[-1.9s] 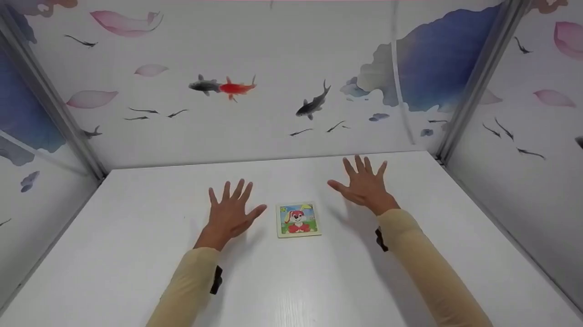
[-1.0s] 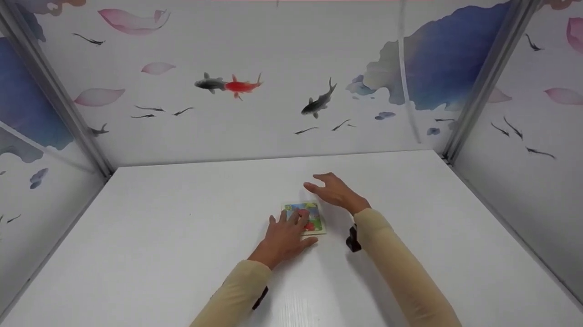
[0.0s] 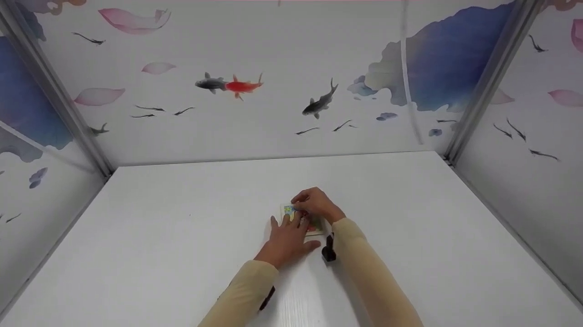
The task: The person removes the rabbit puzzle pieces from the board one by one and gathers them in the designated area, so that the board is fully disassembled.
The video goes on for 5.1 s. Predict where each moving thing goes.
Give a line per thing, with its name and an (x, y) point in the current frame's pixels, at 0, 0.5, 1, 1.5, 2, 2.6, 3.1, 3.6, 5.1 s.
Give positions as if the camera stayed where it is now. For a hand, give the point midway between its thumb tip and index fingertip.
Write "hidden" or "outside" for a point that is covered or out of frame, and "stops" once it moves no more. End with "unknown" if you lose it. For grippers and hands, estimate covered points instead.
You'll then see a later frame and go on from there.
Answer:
green and blue corner puzzle piece: (289, 209) (289, 209) (289, 209) (289, 209) (289, 209) (289, 208) (291, 205) (319, 193) (339, 204)
right hand: (297, 206) (299, 206) (298, 205) (298, 204) (299, 202) (298, 205) (300, 200) (327, 188) (325, 194)

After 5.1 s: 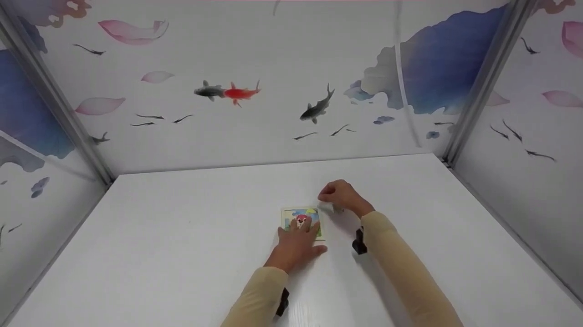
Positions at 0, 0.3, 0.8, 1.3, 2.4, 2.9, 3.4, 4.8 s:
blue and red edge puzzle piece: (301, 213) (301, 213) (301, 213) (300, 213) (299, 212) (299, 214) (298, 213) (354, 207)
right hand: (324, 198) (311, 204) (304, 211) (304, 213) (302, 212) (303, 213) (302, 211) (358, 202)

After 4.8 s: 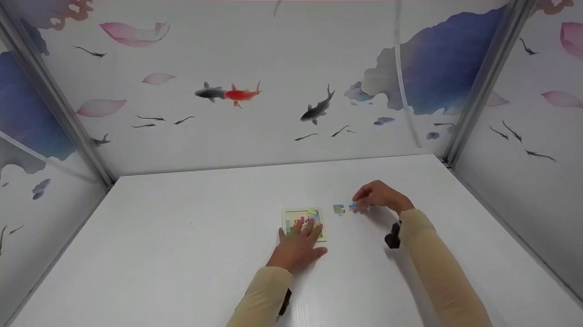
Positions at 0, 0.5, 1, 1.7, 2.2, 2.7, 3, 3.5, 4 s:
yellow and blue corner puzzle piece: (312, 213) (312, 213) (312, 213) (313, 215) (313, 214) (324, 200) (350, 195) (374, 205) (373, 207)
right hand: (359, 203) (358, 207) (336, 199) (314, 215) (314, 216) (328, 197) (354, 191) (376, 199) (376, 204)

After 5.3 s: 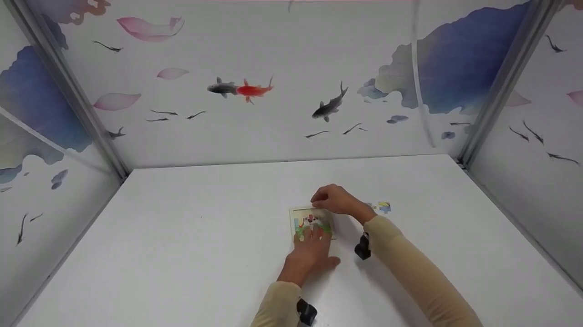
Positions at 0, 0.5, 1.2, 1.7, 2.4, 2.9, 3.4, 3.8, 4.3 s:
pale blue and cream edge puzzle piece: (298, 223) (298, 223) (299, 222) (302, 218) (354, 224) stops
left hand: (337, 245) (337, 247) (337, 248) (338, 248) (337, 248) (337, 248) (338, 248) (345, 248) (349, 248)
right hand: (317, 204) (309, 215) (309, 219) (313, 211) (363, 218) (358, 222) (353, 216) (336, 209) (324, 212)

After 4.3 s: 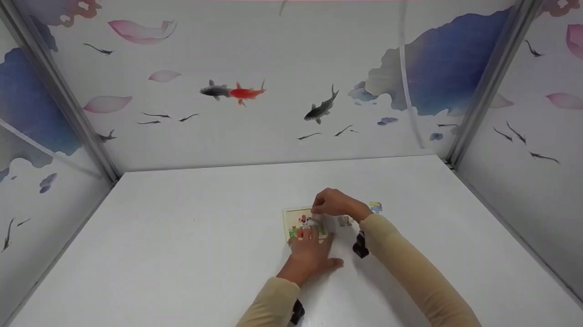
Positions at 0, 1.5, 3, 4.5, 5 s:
red and white rabbit face puzzle piece: (304, 220) (310, 209) (361, 215) stops
left hand: (342, 248) (340, 252) (326, 254) stops
right hand: (317, 212) (316, 206) (366, 217) (321, 221) (329, 212)

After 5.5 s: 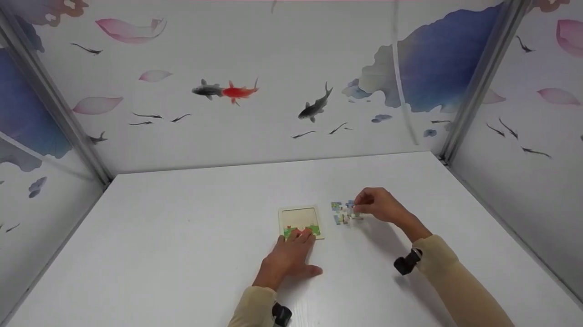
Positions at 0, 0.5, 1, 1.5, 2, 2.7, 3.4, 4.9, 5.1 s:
blue and green edge puzzle piece: (353, 212) (375, 216) (375, 218) (375, 216) (375, 216) (375, 216) (375, 216) hidden hidden
green and red corner puzzle piece: (288, 232) (288, 232) (288, 232) (288, 232) (288, 232) (288, 232) (288, 232) (343, 230) (347, 230)
right hand: (359, 207) (379, 213) (382, 218) (369, 205) (331, 205) (306, 215) (296, 224) (344, 220) (348, 223)

